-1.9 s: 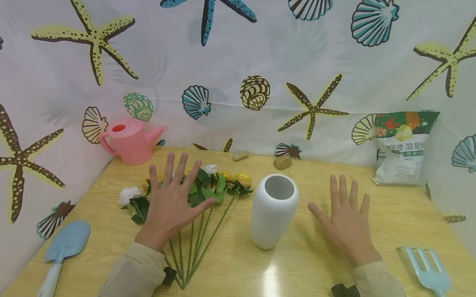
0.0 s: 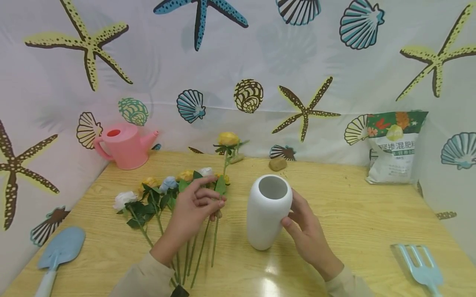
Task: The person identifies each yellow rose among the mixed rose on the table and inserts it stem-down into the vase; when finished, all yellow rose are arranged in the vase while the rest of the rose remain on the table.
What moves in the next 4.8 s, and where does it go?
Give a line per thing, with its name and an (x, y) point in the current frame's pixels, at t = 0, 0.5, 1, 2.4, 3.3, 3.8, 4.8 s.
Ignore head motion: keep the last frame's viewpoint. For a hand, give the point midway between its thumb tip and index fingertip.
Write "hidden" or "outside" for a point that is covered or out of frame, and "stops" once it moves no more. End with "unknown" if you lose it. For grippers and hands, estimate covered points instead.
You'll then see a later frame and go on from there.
yellow rose: (228, 140) (158, 145) (125, 139) (207, 128) (285, 170) (269, 180) (269, 180)
left hand: (216, 187) (200, 171) (194, 156) (245, 174) (248, 177) (223, 171) (206, 215)

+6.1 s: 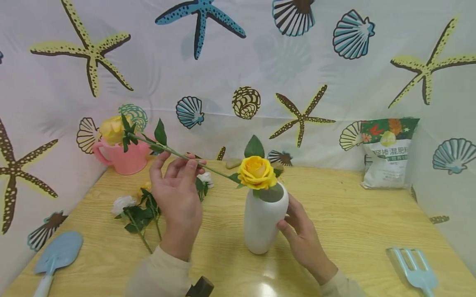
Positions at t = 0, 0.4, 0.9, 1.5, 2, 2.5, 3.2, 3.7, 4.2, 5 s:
yellow rose: (114, 129) (116, 126) (153, 122) (198, 122) (201, 129) (236, 132) (251, 162) stops
left hand: (180, 154) (192, 158) (217, 164) (236, 172) (230, 168) (244, 176) (245, 178) (204, 184) (187, 202) (185, 209)

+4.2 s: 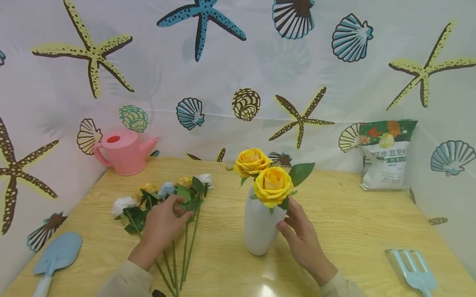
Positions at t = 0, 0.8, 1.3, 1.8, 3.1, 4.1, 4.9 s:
yellow rose: (185, 181) (185, 180) (179, 164) (173, 117) (141, 112) (230, 155) (247, 153)
left hand: (187, 203) (185, 210) (182, 197) (193, 169) (213, 160) (242, 182) (239, 176)

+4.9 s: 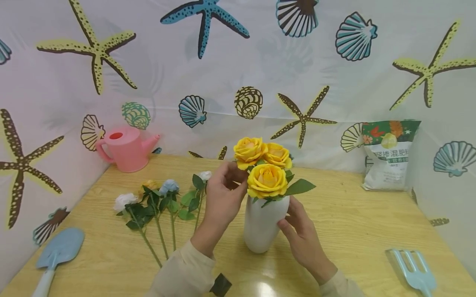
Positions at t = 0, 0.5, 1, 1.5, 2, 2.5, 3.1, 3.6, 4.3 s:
yellow rose: (150, 186) (150, 186) (150, 186) (150, 186) (151, 184) (144, 149) (112, 105) (85, 119) (179, 145)
left hand: (241, 174) (207, 166) (164, 185) (159, 204) (156, 206) (159, 178) (173, 148) (165, 148) (223, 169)

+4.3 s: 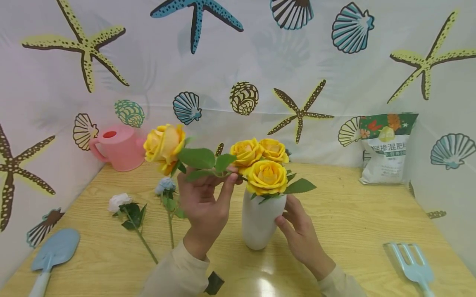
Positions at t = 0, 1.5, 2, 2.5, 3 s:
yellow rose: (164, 145) (184, 132) (203, 137) (215, 133) (224, 137)
left hand: (217, 167) (226, 165) (231, 168) (234, 168) (233, 164)

